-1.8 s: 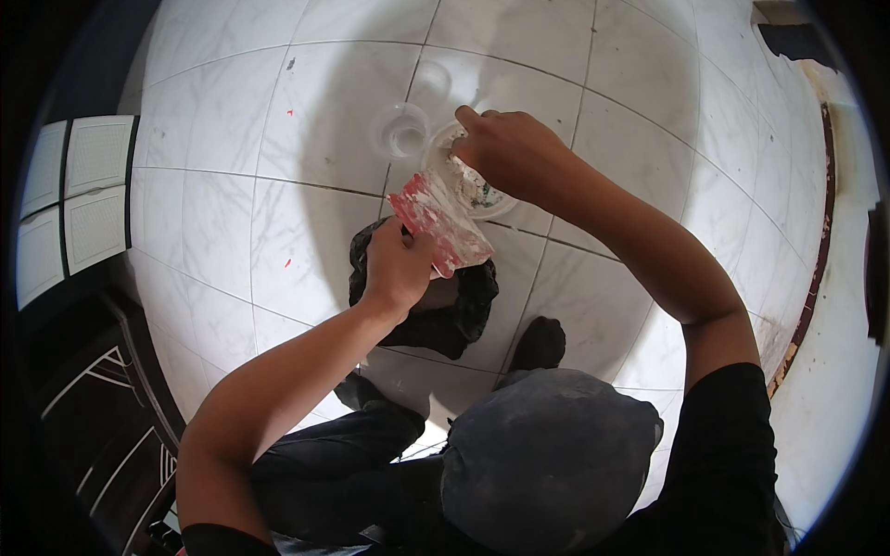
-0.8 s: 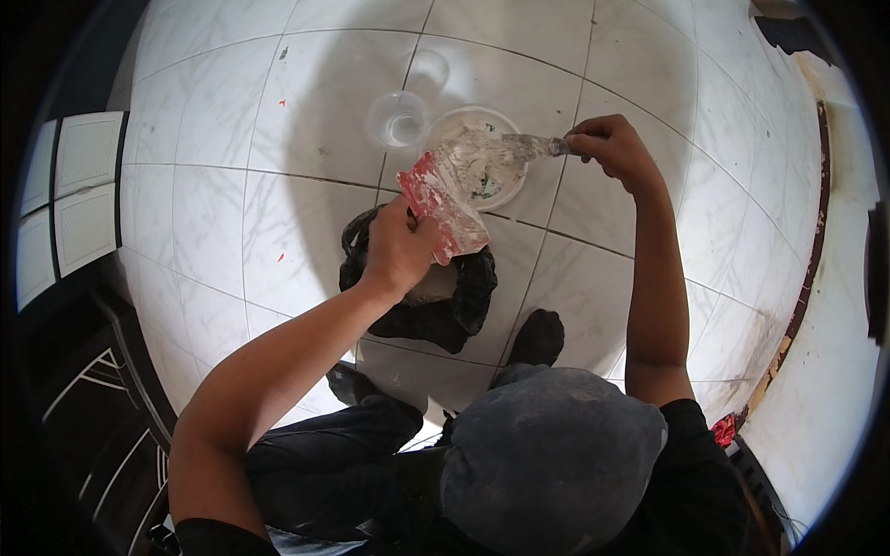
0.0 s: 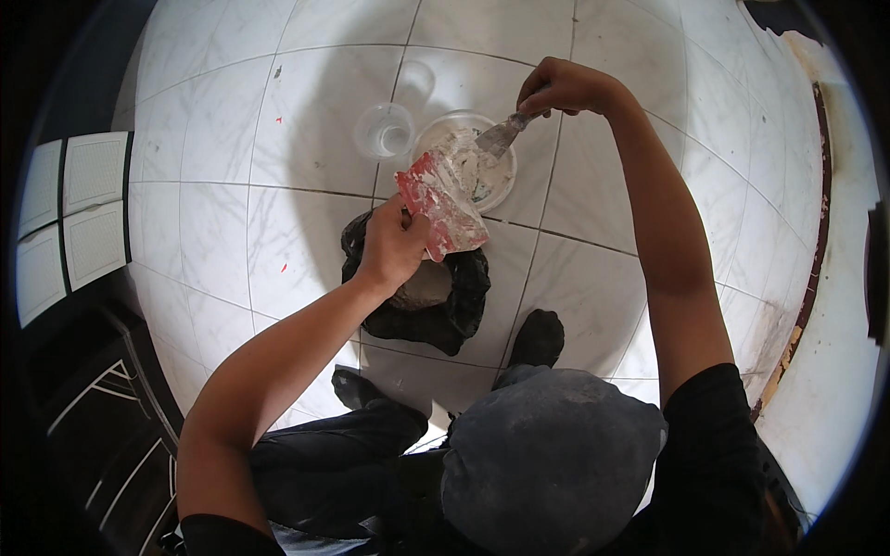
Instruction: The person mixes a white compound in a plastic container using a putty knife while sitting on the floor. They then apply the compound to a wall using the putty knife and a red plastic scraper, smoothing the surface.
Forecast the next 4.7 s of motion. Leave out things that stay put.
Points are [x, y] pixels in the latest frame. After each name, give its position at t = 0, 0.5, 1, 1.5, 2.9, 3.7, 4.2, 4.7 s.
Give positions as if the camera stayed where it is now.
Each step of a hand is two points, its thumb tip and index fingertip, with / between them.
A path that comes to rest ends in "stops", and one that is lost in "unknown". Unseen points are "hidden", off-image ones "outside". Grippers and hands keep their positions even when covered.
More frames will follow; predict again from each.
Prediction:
red plastic scraper: [444, 203] [437, 206] [435, 205] [432, 205] [436, 199] [452, 195] [429, 182] [425, 168]
metal putty knife: [512, 125] [467, 170] [497, 198] [503, 201] [495, 183] [490, 159] [502, 182] [511, 224]
left hand: [422, 215]/[429, 212] [424, 215]/[433, 208] [419, 215]/[429, 204] [417, 214]/[426, 204] [423, 204]/[424, 197] [433, 200]/[433, 193] [416, 186]/[412, 178] [408, 183]/[403, 178]
right hand: [530, 112]/[527, 111] [475, 196]/[474, 182] [513, 227]/[514, 203] [518, 212]/[522, 206] [501, 199]/[512, 197] [495, 155]/[505, 157] [522, 185]/[527, 182] [533, 235]/[532, 230]

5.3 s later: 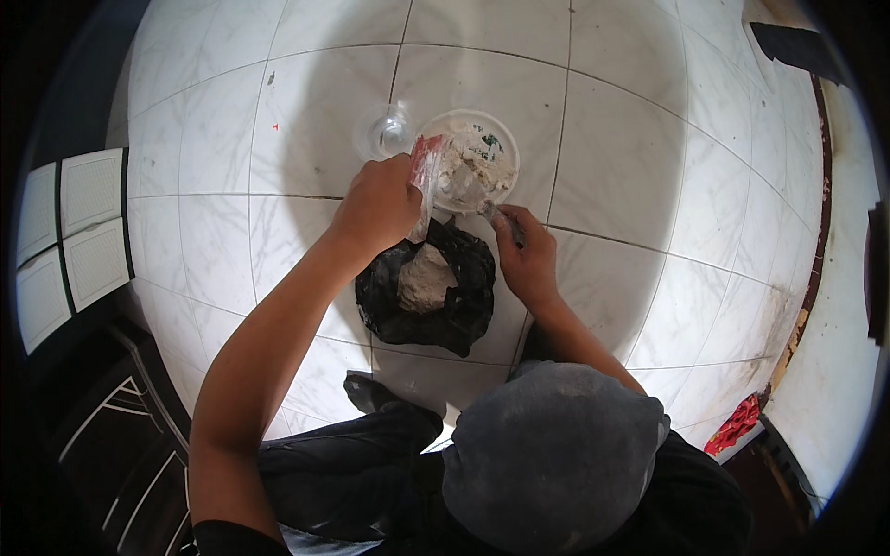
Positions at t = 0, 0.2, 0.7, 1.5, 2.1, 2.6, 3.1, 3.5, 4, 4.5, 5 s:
red plastic scraper: [426, 181] [423, 186] [427, 210] [423, 213] [433, 209] [436, 204] [462, 176] [447, 178] [457, 178] [429, 180] [433, 180]
metal putty knife: [485, 207] [501, 188] hidden hidden [465, 198] [503, 169] [492, 175] [497, 180] [501, 173] [543, 194] [507, 176]
left hand: [409, 183]/[404, 182] [409, 189]/[402, 186] [411, 213]/[413, 215] [408, 221]/[408, 225] [421, 215]/[417, 212] [425, 209]/[422, 207] [457, 203]/[452, 196] [440, 189]/[436, 179] [440, 197]/[441, 186] [419, 189]/[414, 186] [424, 178]/[423, 171]
right hand: [499, 221]/[501, 213] [516, 204]/[520, 196] [464, 138]/[466, 136] [498, 172]/[491, 169] [489, 227]/[481, 206] [520, 187]/[522, 171] [500, 192]/[505, 177] [508, 203]/[513, 187] [517, 183]/[520, 177] [571, 198]/[564, 199] [531, 182]/[522, 183]

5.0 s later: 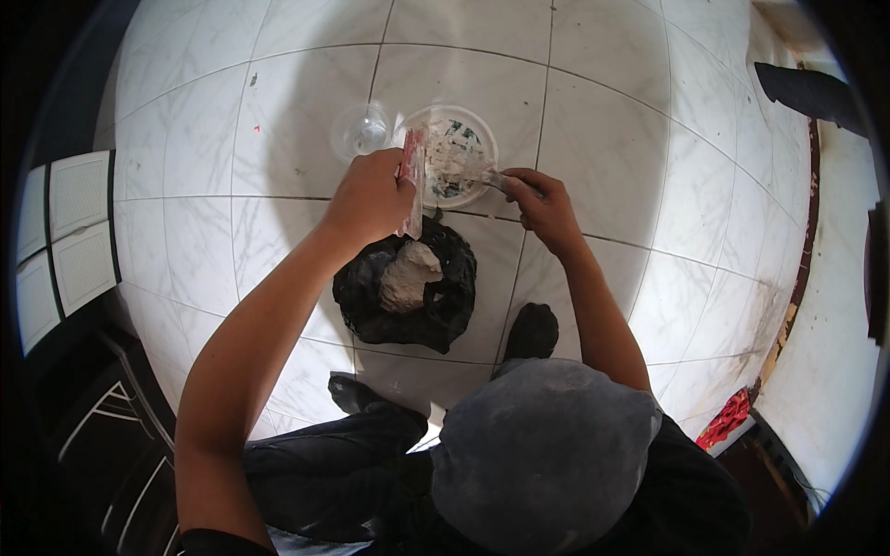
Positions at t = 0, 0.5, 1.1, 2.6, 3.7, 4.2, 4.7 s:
red plastic scraper: [413, 181] [421, 186] [433, 194] [444, 188] [431, 182] [429, 182] [409, 195]
metal putty knife: [488, 177] [468, 171] [466, 168] [475, 165] [494, 176] [497, 171] [508, 178]
left hand: [403, 179]/[403, 171] [408, 187]/[405, 179] [420, 198]/[417, 195] [429, 197]/[431, 183] [415, 188]/[415, 183] [407, 192]/[412, 179] [379, 205]/[388, 186]
right hand: [512, 182]/[503, 183] [479, 208]/[483, 184] [475, 202]/[484, 188] [481, 179]/[487, 179] [507, 187]/[512, 191] [514, 183]/[519, 191] [519, 180]/[524, 179]

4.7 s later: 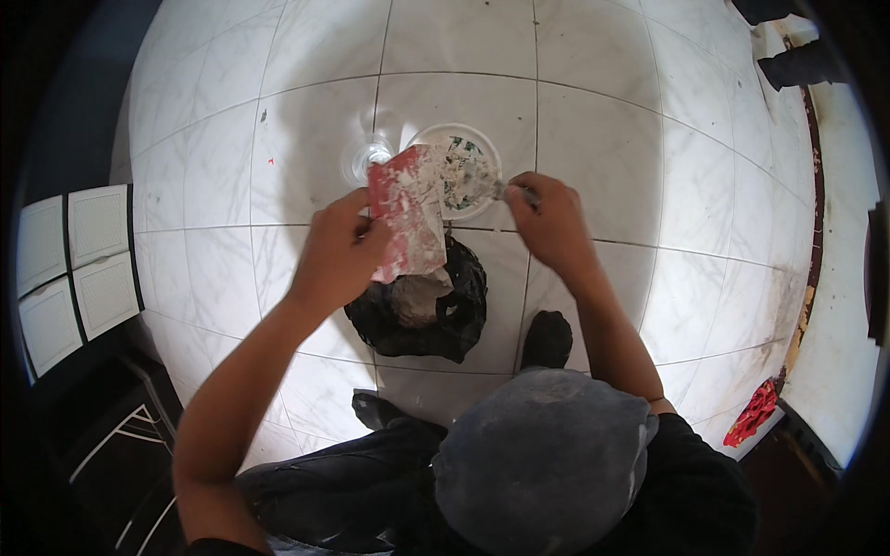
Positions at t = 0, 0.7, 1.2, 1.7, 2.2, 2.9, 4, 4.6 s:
red plastic scraper: [407, 211] [332, 240] [314, 252] stops
metal putty knife: [501, 189] [504, 193] [503, 197] [504, 183] [504, 188] [516, 137] [539, 115] [533, 159]
round white plastic lid with compound: [453, 171] [453, 171] [453, 171] [453, 171] [453, 171] [461, 168] [466, 147] [446, 130]
left hand: [382, 223]/[389, 205] [300, 260]/[314, 245] [297, 271]/[287, 265] [412, 215]/[396, 209] [399, 227]/[381, 223] [442, 205]/[411, 197] [394, 171]/[428, 143] [363, 160]/[397, 129]
right hand: [511, 190]/[516, 188] [528, 196]/[519, 206] [520, 203]/[510, 211] [518, 204]/[512, 199] [517, 201]/[509, 197] [527, 153]/[523, 145] [557, 142]/[547, 132] [555, 213]/[545, 173]

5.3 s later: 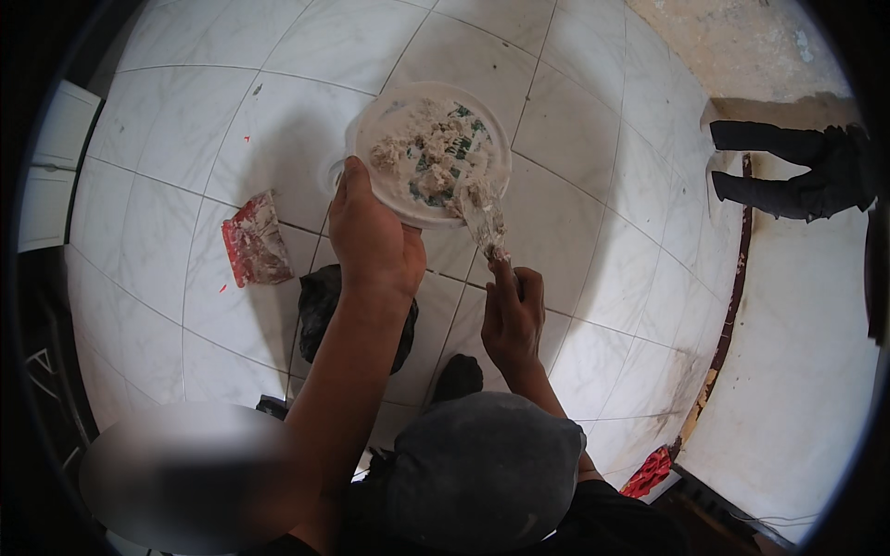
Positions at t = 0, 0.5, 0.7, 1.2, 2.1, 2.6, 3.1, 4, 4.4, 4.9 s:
metal putty knife: [491, 239] [516, 271] [551, 262] [549, 238] [532, 139] [484, 184] [569, 120] [504, 156] [467, 178] [557, 150]
round white plastic lid with compound: [431, 153] [421, 145] [423, 142] [447, 155] [453, 154] [439, 158] [455, 159] [429, 161] [408, 141] [400, 135]
left hand: [349, 160]/[380, 144] [339, 150]/[369, 134] [337, 146]/[371, 131] [360, 155]/[397, 137] [368, 173]/[402, 148] [359, 171]/[391, 149] [370, 170]/[398, 150] [358, 156]/[393, 139] [323, 155]/[368, 130] [319, 160]/[356, 132]
right hand: [491, 287]/[493, 256] [524, 311]/[523, 283] [575, 301]/[573, 273] [580, 278]/[576, 252] [579, 221]/[561, 159] [551, 237]/[521, 195] [619, 143]/[600, 127] [458, 187]/[468, 173] [533, 232]/[506, 209] [608, 170]/[589, 152]

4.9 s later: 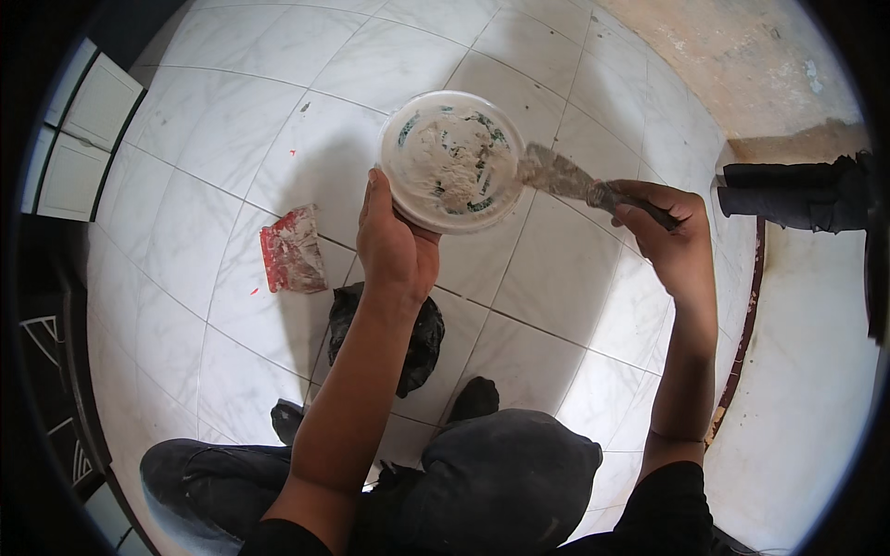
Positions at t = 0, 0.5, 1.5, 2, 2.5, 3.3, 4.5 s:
metal putty knife: [584, 186] [563, 187] [453, 203] [509, 199] [583, 160] [473, 164] [570, 193]
round white plastic lid with compound: [452, 161] [455, 163] [440, 174] [455, 166] [476, 184] [481, 208] [439, 152]
left hand: [374, 173]/[407, 153] [375, 171]/[410, 153] [365, 174]/[403, 157] [377, 175]/[414, 156] [394, 167]/[429, 161] [410, 175]/[445, 178] [363, 163]/[396, 142]
right hand: [625, 207]/[611, 190] [608, 200]/[591, 190] [486, 269]/[480, 234] [546, 213]/[536, 206] [639, 149]/[622, 150] [508, 161]/[491, 146] [619, 193]/[606, 189]

